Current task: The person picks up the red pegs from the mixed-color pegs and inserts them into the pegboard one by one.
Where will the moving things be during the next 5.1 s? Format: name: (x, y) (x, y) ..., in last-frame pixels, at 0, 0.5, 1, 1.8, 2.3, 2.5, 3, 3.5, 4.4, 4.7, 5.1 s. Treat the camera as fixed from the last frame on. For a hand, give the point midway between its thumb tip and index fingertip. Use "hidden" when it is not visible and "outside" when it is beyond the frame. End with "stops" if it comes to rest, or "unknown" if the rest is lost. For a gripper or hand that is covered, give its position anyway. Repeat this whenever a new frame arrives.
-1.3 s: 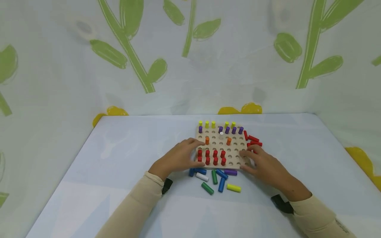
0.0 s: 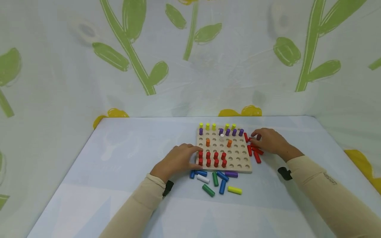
red peg: (252, 140) (252, 138) (253, 136) (247, 138) (243, 146) (241, 148) (236, 152) (234, 155) stops
right hand: (250, 140) (249, 141) (251, 140) (245, 140) (241, 144) (240, 146) (236, 151) (234, 156) (232, 157) stops

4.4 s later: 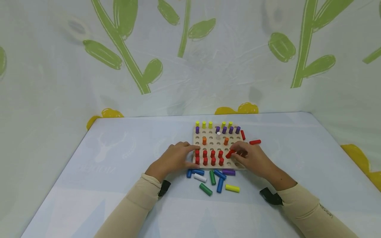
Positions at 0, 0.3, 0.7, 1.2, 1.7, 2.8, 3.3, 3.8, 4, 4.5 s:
red peg: (255, 156) (255, 156) (255, 156) (255, 156) (255, 156) (255, 156) (255, 155) (252, 152) (252, 152) (248, 150)
right hand: (230, 155) (229, 156) (229, 156) (231, 152) (238, 146) (248, 151) (250, 153) (249, 155) (249, 155) (245, 153)

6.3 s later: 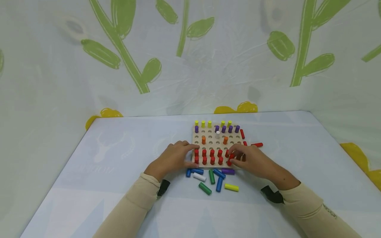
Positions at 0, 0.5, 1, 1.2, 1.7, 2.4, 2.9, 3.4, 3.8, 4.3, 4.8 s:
right hand: (228, 160) (228, 161) (227, 162) (227, 163) (226, 163) (236, 154) (244, 149) (253, 145) (255, 146) (255, 147) (251, 144)

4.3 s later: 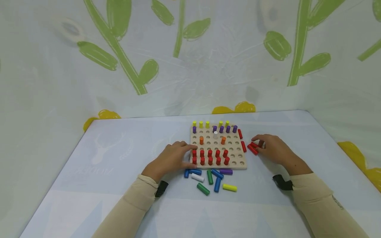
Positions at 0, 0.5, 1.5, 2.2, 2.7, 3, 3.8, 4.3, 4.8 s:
red peg: (254, 145) (252, 143) (239, 149) (236, 150) (235, 151) stops
right hand: (253, 147) (249, 144) (237, 148) (235, 152) (234, 152) (233, 153) (233, 154) (232, 154) (236, 149)

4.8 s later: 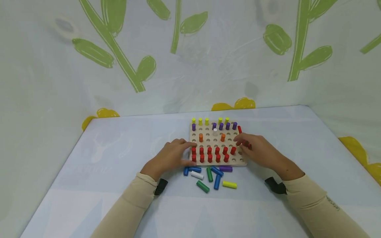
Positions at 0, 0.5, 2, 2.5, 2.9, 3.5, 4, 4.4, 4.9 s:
red peg: hidden hidden (250, 146) (246, 143) (243, 142) (240, 150) (237, 155) stops
right hand: (236, 146) (240, 143) (246, 146) (244, 145) (240, 145) (238, 149) (236, 154) (235, 156) (234, 157)

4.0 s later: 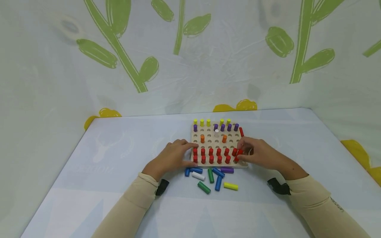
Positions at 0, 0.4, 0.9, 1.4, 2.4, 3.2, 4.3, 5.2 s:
right hand: (237, 155) (236, 157) (236, 159) (235, 159) (244, 143) stops

